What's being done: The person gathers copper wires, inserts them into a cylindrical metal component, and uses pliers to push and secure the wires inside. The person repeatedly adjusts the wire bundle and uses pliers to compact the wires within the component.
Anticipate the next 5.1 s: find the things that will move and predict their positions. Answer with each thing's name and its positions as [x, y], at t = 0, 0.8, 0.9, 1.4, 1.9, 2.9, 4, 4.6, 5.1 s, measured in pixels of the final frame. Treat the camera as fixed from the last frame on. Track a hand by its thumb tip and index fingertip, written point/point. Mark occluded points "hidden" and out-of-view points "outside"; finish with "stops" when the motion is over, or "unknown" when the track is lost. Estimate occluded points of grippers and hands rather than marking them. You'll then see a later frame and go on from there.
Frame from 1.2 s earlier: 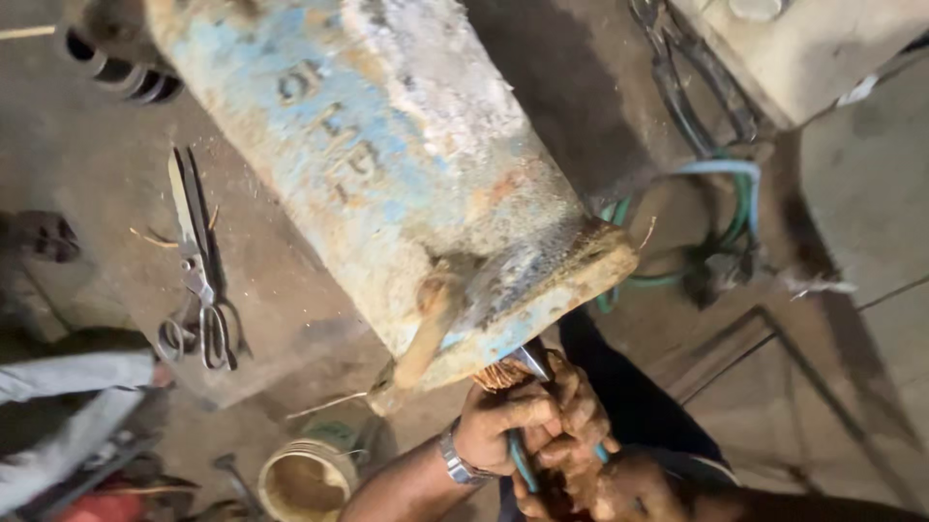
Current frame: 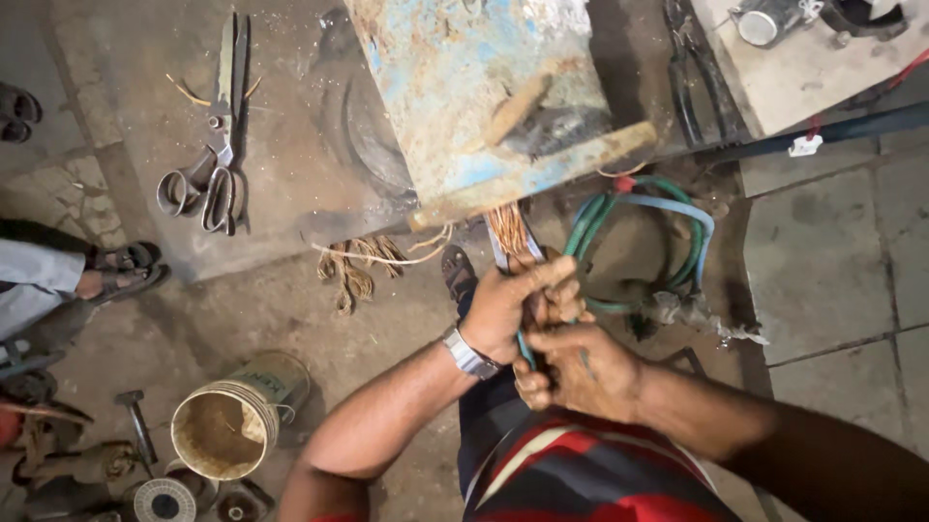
teal-handled pliers: [523, 290] [555, 217] [552, 206] [511, 247] [472, 269] [481, 250] [486, 252] [484, 253] [496, 284]
copper wire bundle: [508, 232] [451, 209] [446, 205] [463, 203] [439, 165] [473, 159] [468, 164] [477, 171] [484, 170]
left hand: [557, 265]/[562, 271] [480, 251]/[467, 238] [475, 259]/[446, 220] [478, 241]/[448, 176] [449, 200]/[442, 170] [471, 215]/[451, 151] [464, 226]/[445, 157] [472, 235]/[461, 165] [474, 234]/[467, 165]
right hand: [535, 336]/[525, 357] [561, 237]/[578, 243] [559, 235]/[582, 238] [492, 287]/[489, 270] [444, 282]/[437, 264] [462, 248]/[450, 250] [461, 266]/[473, 256] [459, 257]/[460, 249] [478, 282]/[462, 286]

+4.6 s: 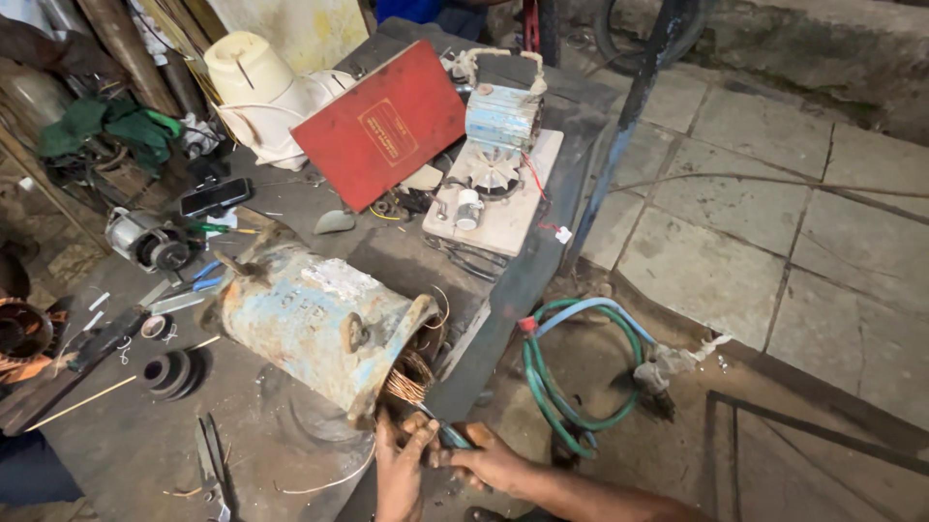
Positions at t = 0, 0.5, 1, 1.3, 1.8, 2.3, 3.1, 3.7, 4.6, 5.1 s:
teal-handled pliers: [440, 428] [451, 430] [472, 422] [496, 423] [526, 360] [453, 278] [443, 280] stops
copper wire bundle: [405, 387] [407, 382] [407, 389] [409, 390] [413, 407] [409, 413] [393, 421] [382, 422] [403, 407] [407, 408]
left hand: [431, 429]/[395, 394] [430, 425]/[397, 389] [430, 429]/[388, 398] [437, 411]/[422, 413] [438, 413]/[414, 394] [424, 409]/[401, 405] [420, 422]/[392, 421] [403, 436]/[381, 423] [427, 431]/[416, 422] [435, 410]/[408, 399]
right hand: [438, 455]/[437, 450] [456, 455]/[450, 468] [485, 468]/[486, 458] [512, 453]/[518, 417] [537, 394]/[549, 356] [469, 304]/[451, 264] [427, 403]/[393, 395] [411, 410]/[386, 403] [430, 405]/[407, 396] [419, 405]/[406, 398]

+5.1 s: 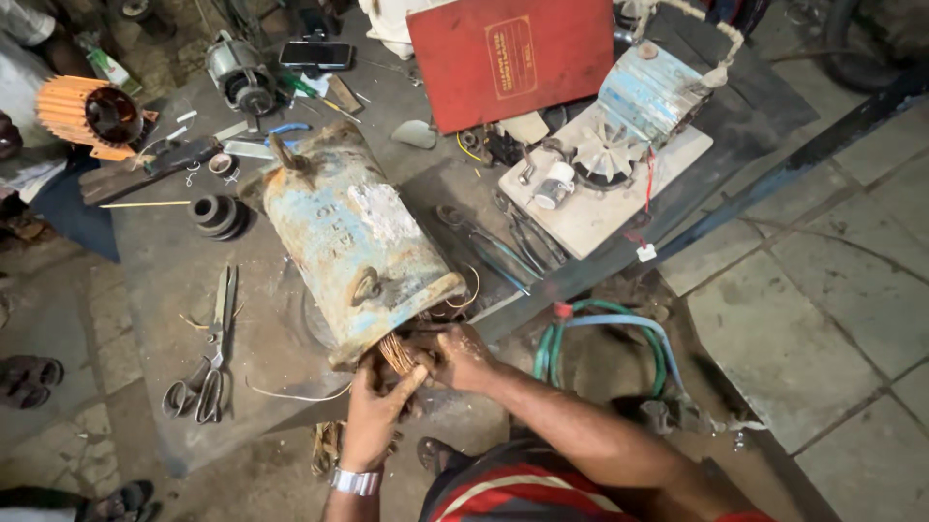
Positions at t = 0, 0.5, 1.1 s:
left hand: [420, 373]/[403, 346] [421, 379]/[401, 344] [369, 355]/[390, 329]
right hand: [412, 353]/[404, 340] [420, 374]/[411, 344] [426, 372]/[424, 355]

